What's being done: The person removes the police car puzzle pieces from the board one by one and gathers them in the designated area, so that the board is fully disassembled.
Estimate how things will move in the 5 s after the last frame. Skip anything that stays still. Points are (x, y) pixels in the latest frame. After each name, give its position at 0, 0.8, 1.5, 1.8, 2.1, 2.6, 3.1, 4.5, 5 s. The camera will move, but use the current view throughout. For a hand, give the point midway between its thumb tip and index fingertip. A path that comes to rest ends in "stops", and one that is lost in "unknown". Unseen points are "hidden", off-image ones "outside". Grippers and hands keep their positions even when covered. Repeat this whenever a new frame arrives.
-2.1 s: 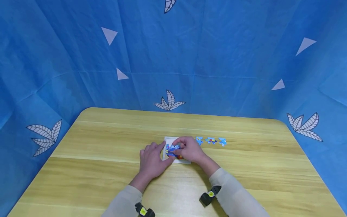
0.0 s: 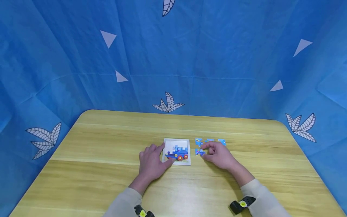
right hand: (202, 152) (193, 151) (177, 150) stops

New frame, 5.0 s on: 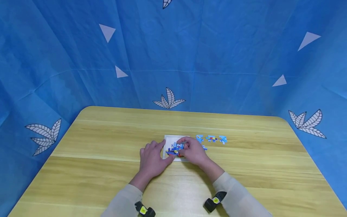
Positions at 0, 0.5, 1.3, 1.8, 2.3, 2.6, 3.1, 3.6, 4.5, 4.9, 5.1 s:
blue puzzle piece with cartoon eye and yellow headlight: (176, 146) (174, 147) (174, 147) (174, 147) (182, 156) (197, 160) (211, 151) (213, 149) stops
right hand: (179, 147) (178, 149) (177, 149) (178, 148) (187, 158) (200, 160) (214, 152) (216, 149) (209, 151) (194, 154) (188, 152)

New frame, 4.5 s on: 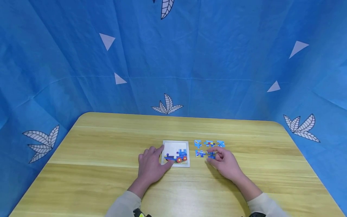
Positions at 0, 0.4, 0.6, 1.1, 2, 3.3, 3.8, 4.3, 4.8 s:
blue puzzle piece with rear car body: (183, 153) (183, 153) (183, 153) (182, 153) (183, 153) (186, 158) (205, 167) (222, 161) (223, 156)
right hand: (207, 155) (193, 158) (186, 157) (184, 153) (185, 154) (188, 159) (207, 167) (224, 161) (225, 156)

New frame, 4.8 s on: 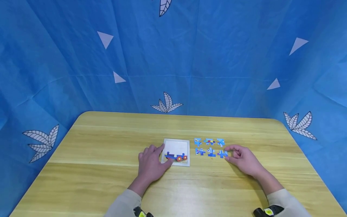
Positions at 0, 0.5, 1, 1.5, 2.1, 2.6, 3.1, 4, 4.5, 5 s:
right hand: (224, 154) (224, 154) (210, 156) (187, 154) (174, 152) (172, 154) (171, 155) (174, 152) (173, 157) (174, 155)

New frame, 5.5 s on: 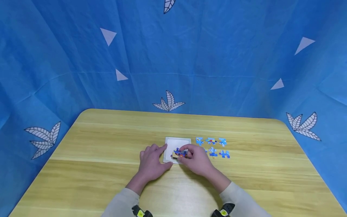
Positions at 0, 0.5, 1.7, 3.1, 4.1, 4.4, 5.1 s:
corner puzzle piece with dark blue bumper: (178, 153) (196, 160) (203, 162) hidden hidden hidden hidden
right hand: (180, 155) (198, 162) (202, 161) (181, 156) (182, 156) (182, 156) (179, 156)

